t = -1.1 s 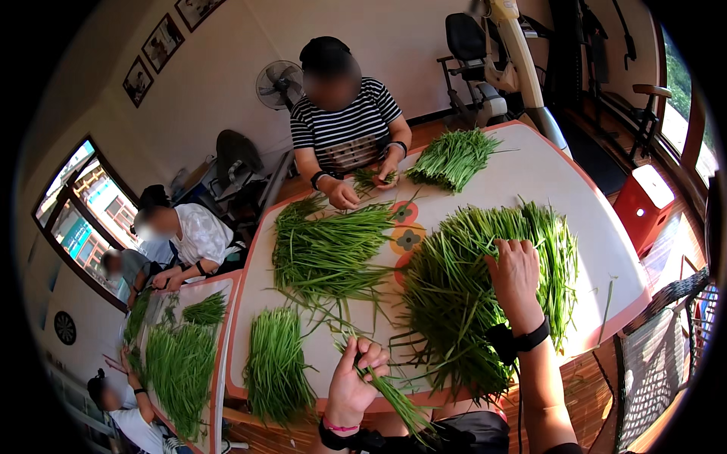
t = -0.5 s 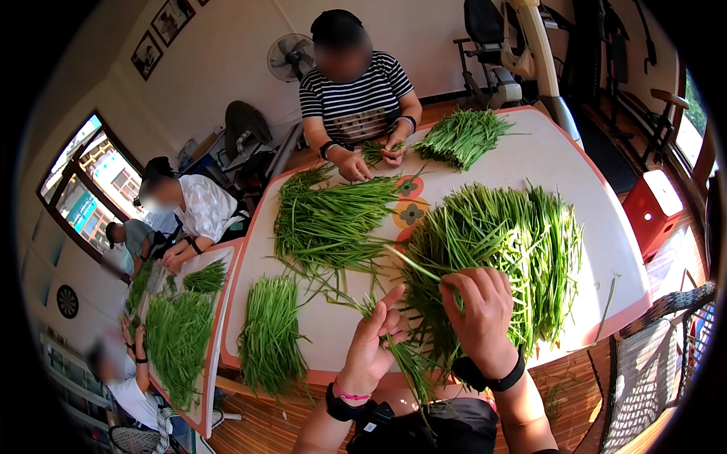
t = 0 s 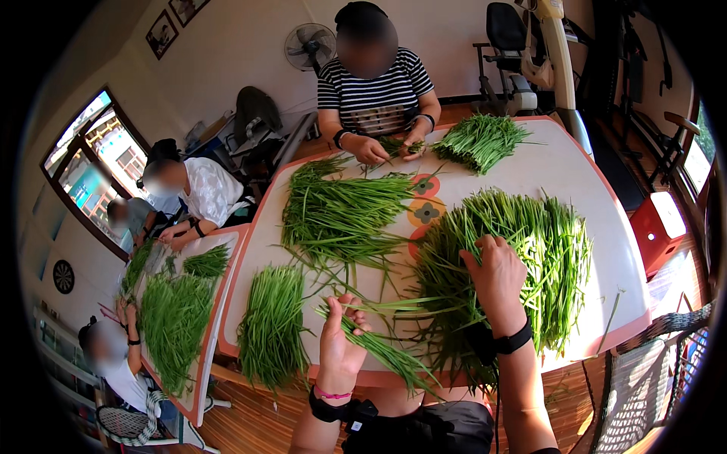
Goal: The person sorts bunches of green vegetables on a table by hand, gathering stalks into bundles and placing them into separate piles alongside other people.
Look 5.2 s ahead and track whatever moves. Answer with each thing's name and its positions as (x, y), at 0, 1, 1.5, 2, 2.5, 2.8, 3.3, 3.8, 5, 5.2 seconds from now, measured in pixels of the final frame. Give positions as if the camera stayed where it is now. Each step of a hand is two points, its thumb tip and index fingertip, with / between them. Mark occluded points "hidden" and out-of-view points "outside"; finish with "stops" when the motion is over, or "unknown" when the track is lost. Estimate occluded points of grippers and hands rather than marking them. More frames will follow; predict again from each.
small bundle of green chives: (377, 345) (353, 334) (376, 337) (380, 342) (368, 350) (365, 355) (319, 353) (200, 341) hidden hidden
left hand: (329, 298)/(346, 300) (299, 294)/(316, 295) (350, 292)/(363, 293) (368, 301)/(384, 297) (361, 318)/(374, 307) (362, 321)/(373, 316) (316, 321)/(331, 325) (196, 302)/(209, 309) (245, 260)/(248, 243) (339, 262)/(338, 238)
right hand: (467, 257)/(481, 254) (444, 273)/(456, 268) (470, 247)/(475, 244) (390, 320)/(392, 312) (373, 322)/(373, 314) (373, 317)/(375, 313) (457, 303)/(456, 305) (529, 396)/(530, 387) (502, 310)/(513, 301) (488, 262)/(493, 249)

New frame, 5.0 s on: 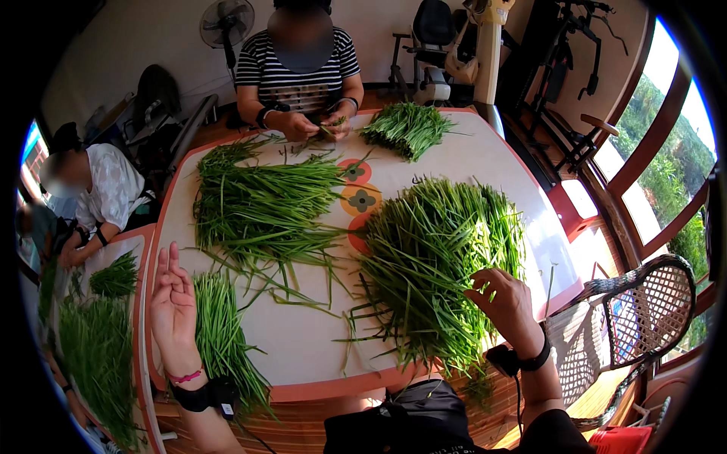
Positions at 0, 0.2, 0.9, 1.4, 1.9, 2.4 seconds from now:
single green chive stalk: hidden hidden (445, 219) (369, 281) (347, 293) (354, 300)
green chive stalk with pale end: hidden hidden hidden hidden (444, 238) (405, 271)
left hand: (168, 272)/(167, 248) (297, 264)/(291, 235) (332, 254)/(347, 235) (346, 267)/(366, 242) (327, 254)/(337, 258) (357, 260)/(366, 250)
right hand: (471, 293)/(479, 283) (449, 248)/(453, 236) (440, 202)/(444, 199) (370, 274)/(373, 262) (437, 241)/(452, 236) (405, 270)/(408, 265)

